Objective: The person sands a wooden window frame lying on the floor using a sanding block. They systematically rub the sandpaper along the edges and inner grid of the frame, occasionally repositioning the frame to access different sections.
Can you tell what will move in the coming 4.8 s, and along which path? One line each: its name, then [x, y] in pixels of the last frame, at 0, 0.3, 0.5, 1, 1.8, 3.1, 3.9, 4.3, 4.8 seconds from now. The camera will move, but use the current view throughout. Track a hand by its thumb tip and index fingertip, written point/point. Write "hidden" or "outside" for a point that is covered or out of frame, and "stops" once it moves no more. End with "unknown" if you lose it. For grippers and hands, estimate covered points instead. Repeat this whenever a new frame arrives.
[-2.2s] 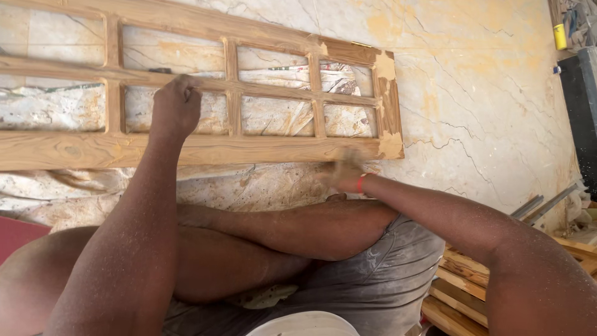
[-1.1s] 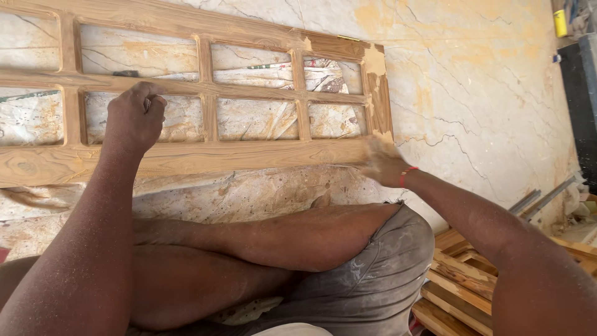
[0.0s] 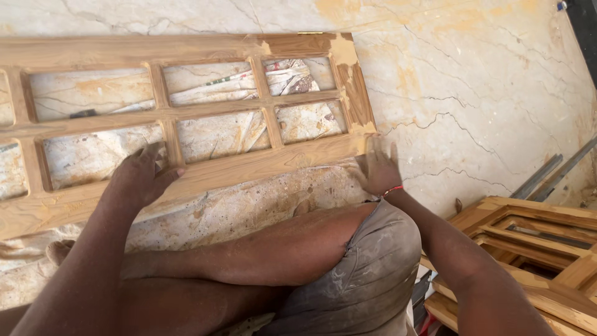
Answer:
small folded piece of sandpaper: [375, 146] [365, 147] [368, 133] [340, 128] [337, 135] [297, 105] [289, 104] [304, 97] [325, 95]
left hand: [183, 169]/[156, 141] [181, 167]/[156, 142] [178, 167]/[157, 149] [192, 205]/[154, 143] [194, 204]/[158, 148] [184, 146]/[156, 141] [180, 144]/[155, 140] stops
right hand: [347, 165]/[367, 135] [356, 155]/[357, 133] [361, 146]/[361, 133] [338, 145]/[328, 135] [338, 154]/[325, 137] [291, 112]/[298, 106] [276, 111]/[284, 106] [290, 111]/[296, 104] [321, 101]/[317, 95]

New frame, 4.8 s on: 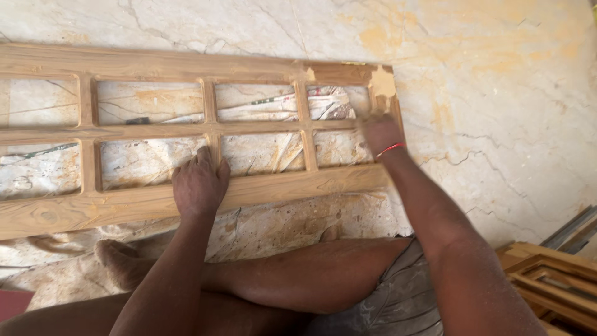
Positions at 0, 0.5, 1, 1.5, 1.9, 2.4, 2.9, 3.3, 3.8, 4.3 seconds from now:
small folded piece of sandpaper: [366, 120] [375, 121] [367, 119] [371, 118] [378, 128] [377, 121] [381, 131] [389, 125] [381, 127] [375, 123]
right hand: [362, 125]/[357, 120] [375, 124]/[374, 121] [368, 127]/[370, 126] [370, 120]/[383, 116] [378, 138]/[381, 124] [380, 113]/[384, 112] [375, 134]/[383, 130] [384, 115]/[383, 119] [383, 124]/[387, 123] [372, 126]/[379, 119]

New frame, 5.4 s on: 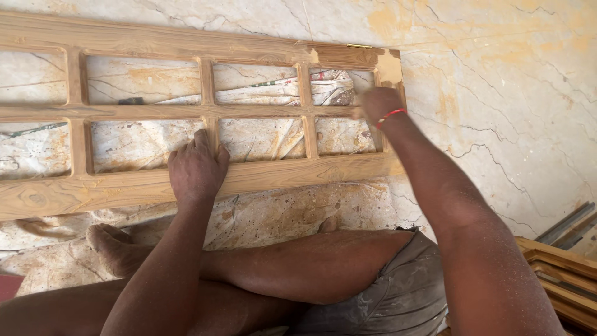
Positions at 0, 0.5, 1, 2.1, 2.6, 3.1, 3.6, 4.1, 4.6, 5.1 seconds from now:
small folded piece of sandpaper: [361, 108] [361, 107] [348, 110] [334, 108] [335, 114] [355, 114] [394, 105] [390, 137] [405, 116] [390, 130]
right hand: [356, 118]/[367, 114] [366, 111]/[369, 106] [356, 118]/[363, 109] [331, 117]/[338, 113] [341, 117]/[347, 112] [350, 119]/[357, 113] [376, 106]/[382, 108] [385, 145]/[396, 139] [398, 110]/[402, 111] [386, 134]/[394, 130]

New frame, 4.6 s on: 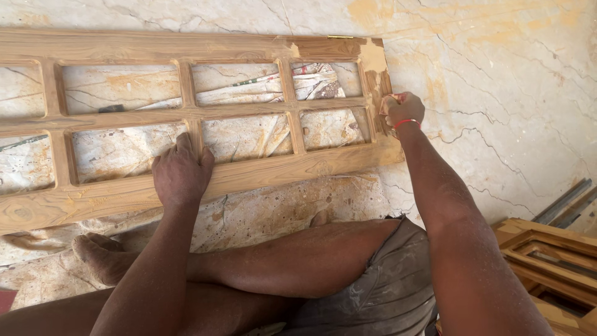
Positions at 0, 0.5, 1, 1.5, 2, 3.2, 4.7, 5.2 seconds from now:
small folded piece of sandpaper: [390, 105] [376, 120] [391, 136] [385, 146] [387, 158] [400, 161] [380, 164] [387, 171]
left hand: [206, 150]/[184, 142] [206, 149]/[185, 145] [205, 152]/[184, 146] [207, 152]/[187, 147] [205, 152]/[182, 143] [271, 189]/[250, 147] [266, 194]/[255, 158] [266, 196]/[254, 160]
right hand: [383, 99]/[387, 100] [372, 125]/[381, 119] [378, 129]/[380, 130] [384, 156]/[390, 149] [395, 162]/[387, 147] [375, 181]/[387, 159] [359, 187]/[381, 165] [380, 183]/[383, 162]

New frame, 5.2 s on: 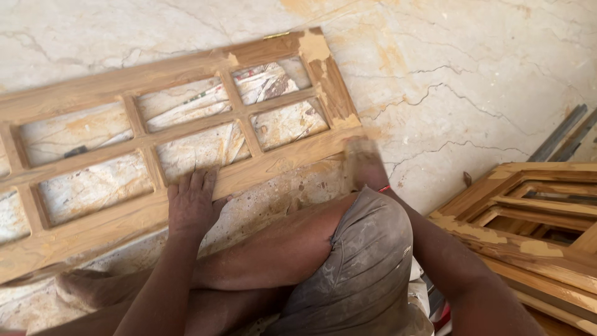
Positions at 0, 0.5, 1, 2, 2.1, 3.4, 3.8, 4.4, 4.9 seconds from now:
small folded piece of sandpaper: [356, 146] [362, 131] [360, 120] [359, 136] [357, 134] [362, 142] [343, 146] [337, 123] [320, 73]
left hand: [231, 198]/[212, 166] [230, 198]/[211, 166] [230, 198]/[210, 166] [229, 197]/[211, 164] [229, 198]/[211, 165] [228, 195]/[210, 164] [228, 197]/[210, 164] [251, 193]/[225, 155] [257, 185]/[229, 157]
right hand: [352, 159]/[350, 137] [348, 149]/[352, 125] [347, 144]/[350, 118] [353, 155]/[347, 133] [351, 153]/[349, 128] [341, 164]/[351, 134] [346, 151]/[344, 129] [333, 142]/[326, 118] [307, 103]/[318, 74]

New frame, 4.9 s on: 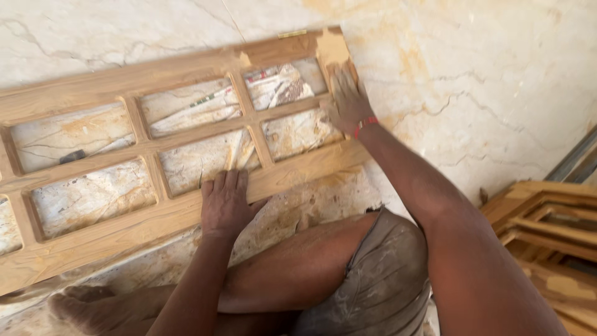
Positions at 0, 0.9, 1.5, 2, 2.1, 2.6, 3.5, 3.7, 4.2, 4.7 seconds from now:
small folded piece of sandpaper: [340, 77] [358, 123] [338, 63] [342, 41] [337, 28] [362, 101] hidden hidden hidden hidden
right hand: [324, 109]/[337, 77] [340, 148]/[349, 111] [321, 98]/[333, 63] [325, 78]/[341, 45] [319, 64]/[337, 34] [347, 132]/[357, 95] [335, 95]/[349, 59] [322, 68]/[343, 37] [344, 116]/[355, 80] [354, 130]/[365, 95]

